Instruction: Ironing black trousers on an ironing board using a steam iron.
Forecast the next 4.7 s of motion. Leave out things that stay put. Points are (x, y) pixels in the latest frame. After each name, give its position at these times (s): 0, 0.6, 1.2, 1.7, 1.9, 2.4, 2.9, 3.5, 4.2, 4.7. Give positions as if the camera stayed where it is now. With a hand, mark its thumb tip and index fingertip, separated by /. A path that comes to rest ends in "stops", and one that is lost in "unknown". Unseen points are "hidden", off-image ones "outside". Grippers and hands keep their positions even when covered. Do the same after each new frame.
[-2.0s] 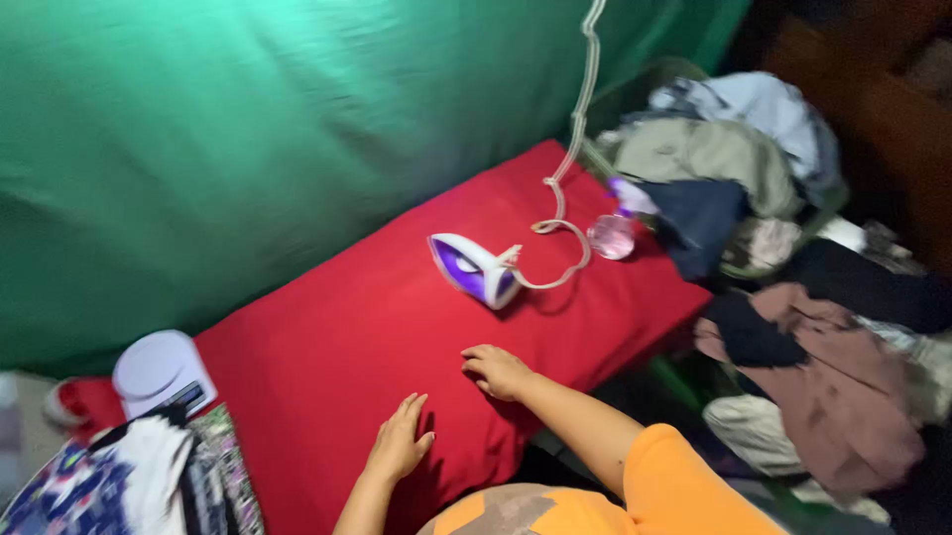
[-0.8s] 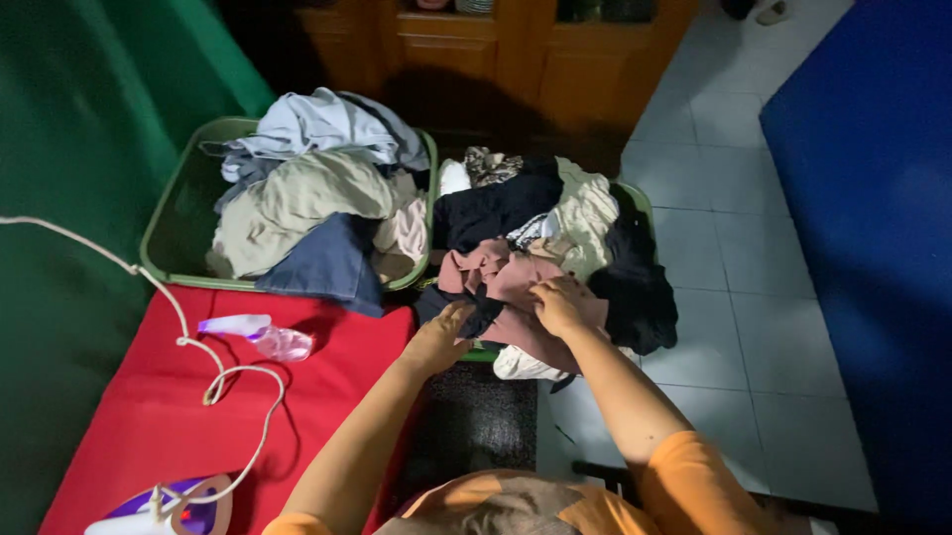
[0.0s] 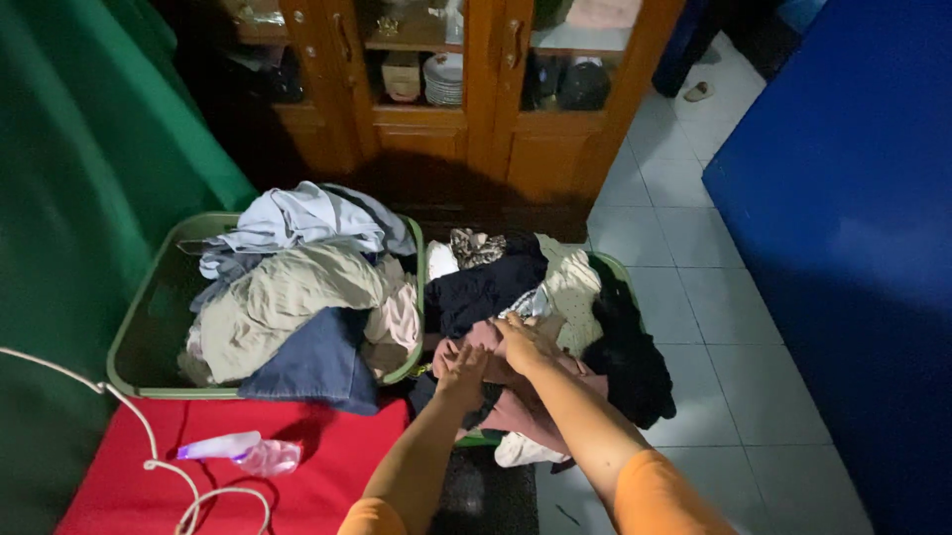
black trousers: (485, 287) (488, 292) (486, 305) (490, 322) (476, 340) (398, 407) outside outside hidden hidden
left hand: (479, 361)/(489, 343) (451, 338)/(451, 344) (486, 396)/(498, 373) (492, 363)/(504, 363) (459, 354)/(468, 358) (332, 387)/(377, 373) outside outside unknown
right hand: (505, 340)/(499, 325) (480, 329)/(476, 332) (494, 324)/(499, 322) (550, 313)/(519, 319) (482, 323)/(487, 322) (460, 418)/(438, 339) (331, 521)/(287, 529) outside unknown

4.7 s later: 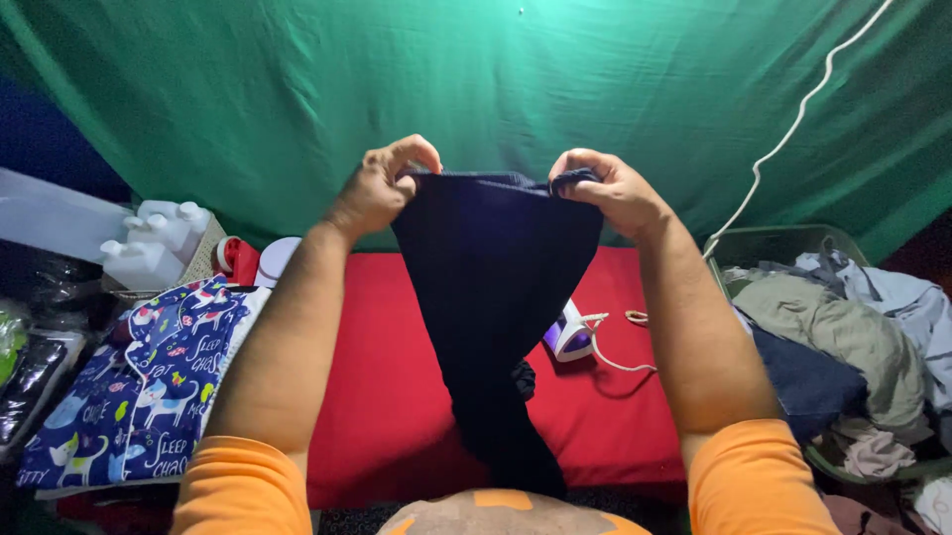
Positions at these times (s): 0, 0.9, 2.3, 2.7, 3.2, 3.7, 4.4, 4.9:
black trousers: (491, 290) (472, 288) (382, 323) (394, 315) (395, 297) (405, 327) (422, 318) (427, 307)
purple and white steam iron: (568, 333) (568, 333) (572, 315) (576, 309) (601, 295) stops
left hand: (403, 192)/(433, 175) (458, 175)/(467, 103) (325, 250)/(288, 232) (432, 364)/(438, 343) (376, 328)/(374, 324) (350, 367)/(354, 356) (347, 324)/(346, 310) (309, 290)/(316, 278)
right hand: (563, 200)/(567, 188) (540, 160)/(521, 129) (576, 283)/(573, 277) (591, 290)/(590, 287) (521, 329)/(546, 324) (604, 321)/(605, 310) (616, 322)/(623, 316) (659, 320)/(654, 313)

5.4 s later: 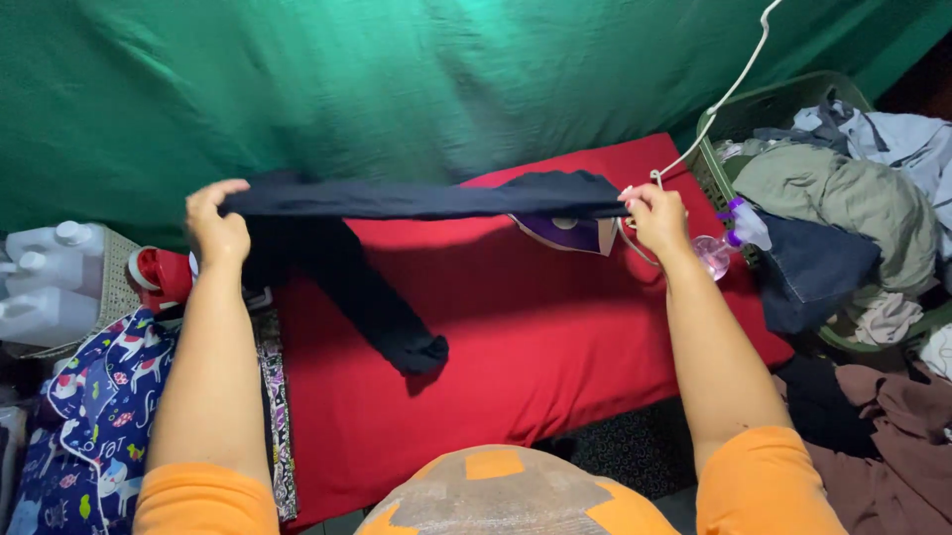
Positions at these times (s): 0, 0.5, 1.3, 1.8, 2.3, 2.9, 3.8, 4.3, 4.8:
black trousers: (357, 215) (391, 287) (407, 299) (404, 301) (414, 303) (414, 288) (412, 293) (390, 289) (383, 289)
purple and white steam iron: (573, 230) (573, 230) (568, 221) (569, 209) (569, 209) (569, 209) (556, 214) (553, 256) (564, 269)
left hand: (223, 213)/(248, 187) (270, 324)/(285, 320) (540, 379)/(558, 355) (543, 390)/(575, 364) (583, 352)/(588, 351) (578, 376)/(585, 329) (562, 387)/(580, 347) (455, 300)/(463, 296) (452, 253)/(457, 246)
right hand: (630, 204)/(621, 198) (584, 333)/(580, 333) (590, 200)/(593, 204) (583, 290)/(576, 277) (610, 285)/(603, 278) (600, 279)/(609, 284) (569, 221)/(571, 213) (548, 245)/(557, 227) (555, 267)/(569, 253)

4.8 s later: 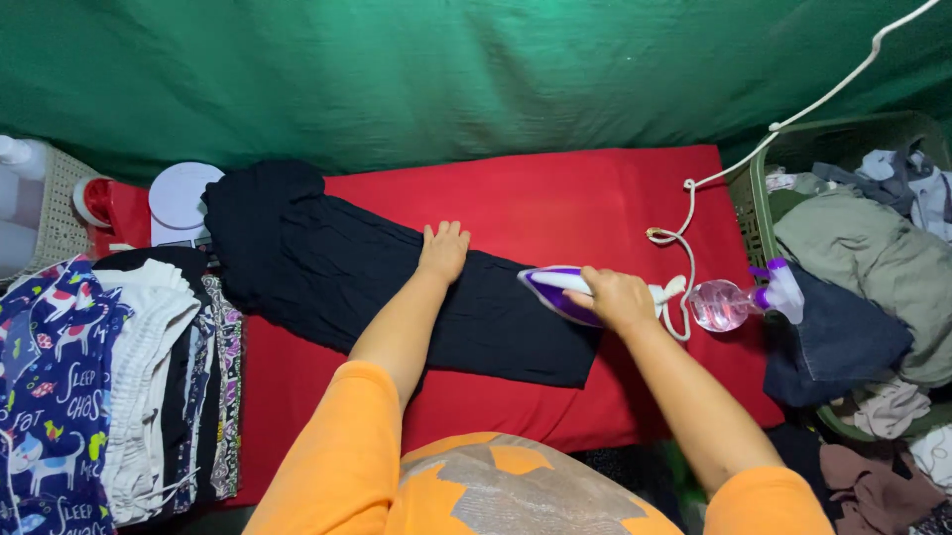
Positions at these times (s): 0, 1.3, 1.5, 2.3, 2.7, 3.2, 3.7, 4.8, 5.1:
black trousers: (372, 279) (372, 279) (384, 286) (393, 285) (374, 288) (347, 294) stops
purple and white steam iron: (580, 296) (499, 268) (574, 297) (578, 334) (478, 349) (535, 353) (426, 254) (428, 269) (383, 337)
left hand: (457, 246)/(465, 238) (416, 363)/(419, 361) (389, 372)/(394, 373) (371, 319)/(358, 327) (353, 330)/(338, 333) (430, 376)/(428, 337) (422, 400)/(418, 360) (348, 377)/(321, 354) (320, 379)/(307, 351)
right hand: (572, 296)/(591, 282) (476, 255)/(501, 248) (558, 281)/(586, 278) (560, 322)/(589, 315) (457, 347)/(473, 329) (526, 359)/(542, 336) (412, 257)/(424, 236) (415, 255)/(423, 243) (359, 338)/(377, 321)

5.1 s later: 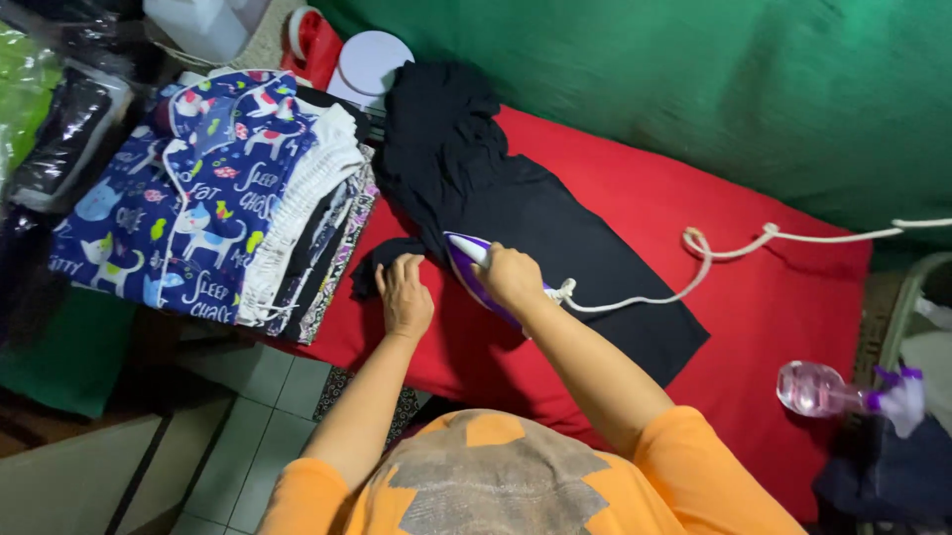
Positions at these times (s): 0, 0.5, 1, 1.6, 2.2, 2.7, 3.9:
black trousers: (513, 220) (513, 220) (513, 220) (513, 220) (513, 220) (513, 220) (550, 286)
purple and white steam iron: (491, 278) (606, 237) (619, 370) (610, 366) (563, 216) (659, 281) (695, 236)
left hand: (418, 285)/(421, 255) (486, 334)/(495, 296) (482, 328)/(490, 289) (483, 331)/(494, 293) (473, 327)/(490, 303) (488, 312)/(493, 307) (452, 178)/(456, 165)
right hand: (478, 268)/(497, 261) (611, 227)/(628, 223) (621, 375)/(645, 370) (603, 374)/(622, 361) (564, 195)/(577, 201) (659, 268)/(689, 272) (675, 368)/(676, 358)

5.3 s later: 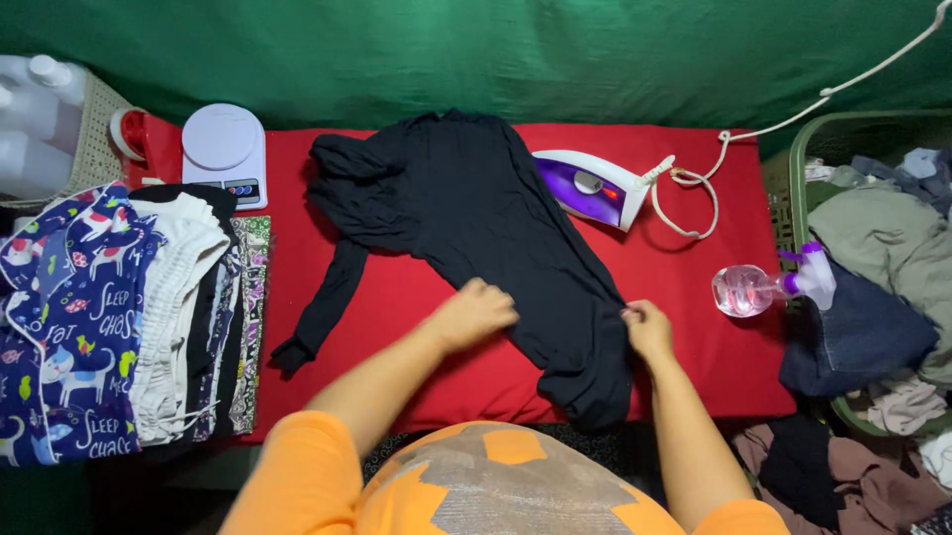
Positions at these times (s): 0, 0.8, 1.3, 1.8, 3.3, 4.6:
black trousers: (483, 230) (482, 228) (474, 248) (475, 235) (462, 231) (462, 231)
purple and white steam iron: (591, 187) (591, 187) (582, 198) (557, 342) (545, 211) (498, 249)
left hand: (500, 314)/(506, 313) (527, 385)/(548, 373) (497, 368)/(513, 350) (424, 271)/(413, 252) (493, 332)/(459, 278) (381, 268)/(380, 235)
right hand: (626, 314)/(629, 309) (604, 294)/(581, 284) (600, 189)/(604, 174) (557, 345)/(577, 333) (537, 209)/(557, 202) (499, 260)/(507, 239)

